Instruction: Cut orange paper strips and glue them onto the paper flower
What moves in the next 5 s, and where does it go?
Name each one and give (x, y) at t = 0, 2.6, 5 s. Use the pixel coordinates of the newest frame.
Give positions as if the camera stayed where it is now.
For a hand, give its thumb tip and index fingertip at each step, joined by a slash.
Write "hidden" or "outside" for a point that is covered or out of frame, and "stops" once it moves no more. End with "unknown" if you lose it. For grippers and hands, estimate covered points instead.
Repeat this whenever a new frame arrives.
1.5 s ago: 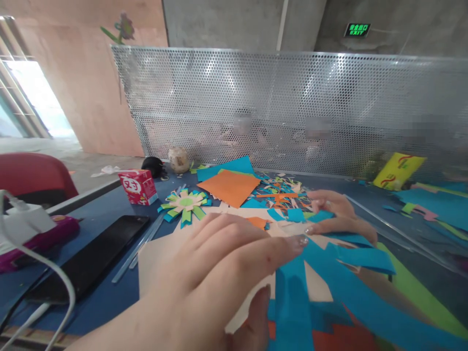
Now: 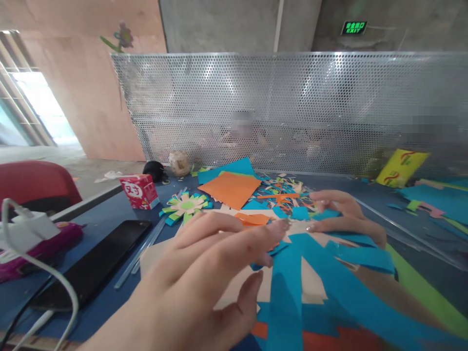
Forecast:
peach, blue and orange paper flower with ribbon tails: (298, 230) (289, 230) (299, 224)
left hand: (252, 267)/(286, 229) (227, 298)/(233, 247) (273, 302)/(261, 222)

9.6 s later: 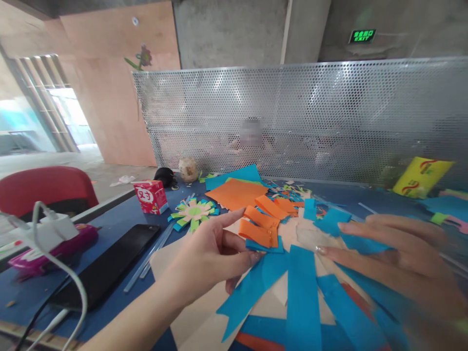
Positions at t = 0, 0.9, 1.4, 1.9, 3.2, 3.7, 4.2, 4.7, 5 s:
peach, blue and orange paper flower with ribbon tails: (306, 239) (304, 232) (303, 232) (304, 232) (304, 231) (307, 226) (307, 226) (297, 239) (296, 257)
left hand: (258, 255)/(251, 211) (268, 250)/(248, 212) (266, 247)/(241, 209) (264, 246)/(236, 207) (269, 244)/(233, 201) (265, 235)/(232, 197) (228, 199)/(203, 165) (246, 223)/(222, 176) (262, 239)/(271, 206)
right hand: (348, 248)/(327, 251) (344, 242)/(325, 243) (348, 241)/(324, 244) (341, 245)/(326, 246) (342, 246)/(325, 240) (341, 240)/(330, 233) (327, 224)/(322, 225) (309, 232)/(323, 243) (303, 245)/(313, 252)

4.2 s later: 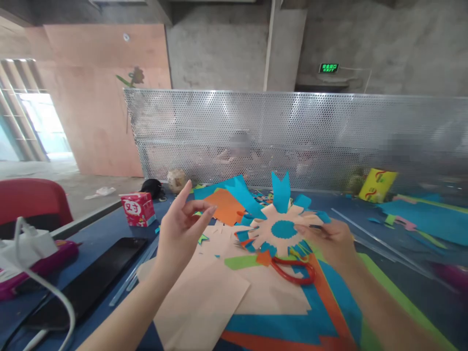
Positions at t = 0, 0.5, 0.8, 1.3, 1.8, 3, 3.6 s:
peach, blue and orange paper flower with ribbon tails: (282, 229) (275, 241) (272, 256) (272, 252) (270, 249) (276, 234) (272, 237)
left hand: (215, 209)/(193, 179) (230, 228)/(209, 190) (244, 242)/(250, 213) (241, 234)/(233, 194) (236, 234)/(235, 199) unknown
right hand: (297, 226)/(294, 228) (283, 235)/(296, 243) (279, 245)/(288, 252) (279, 245)/(293, 251) (276, 239)/(288, 247) (287, 228)/(300, 240) (285, 230)/(297, 243)

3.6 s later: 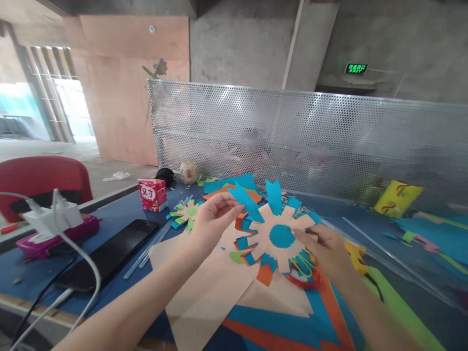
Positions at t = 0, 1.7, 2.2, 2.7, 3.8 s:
peach, blue and orange paper flower with ribbon tails: (281, 236) (299, 218) (327, 205) (334, 202) (328, 204)
right hand: (294, 230)/(305, 245) (312, 216)/(311, 218) (339, 206)/(333, 211) (351, 206)/(343, 204) (350, 208)/(344, 216)

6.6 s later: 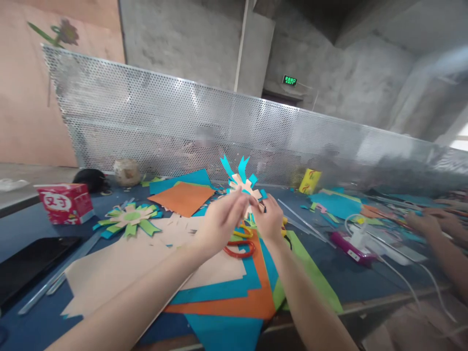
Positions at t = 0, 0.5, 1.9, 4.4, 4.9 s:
peach, blue and orange paper flower with ribbon tails: (245, 191) hidden (211, 222) (225, 229) (226, 228)
left hand: (245, 195)/(246, 213) (164, 148)/(195, 153) (204, 206)/(246, 228) (215, 224)/(217, 224) (213, 228)/(217, 225)

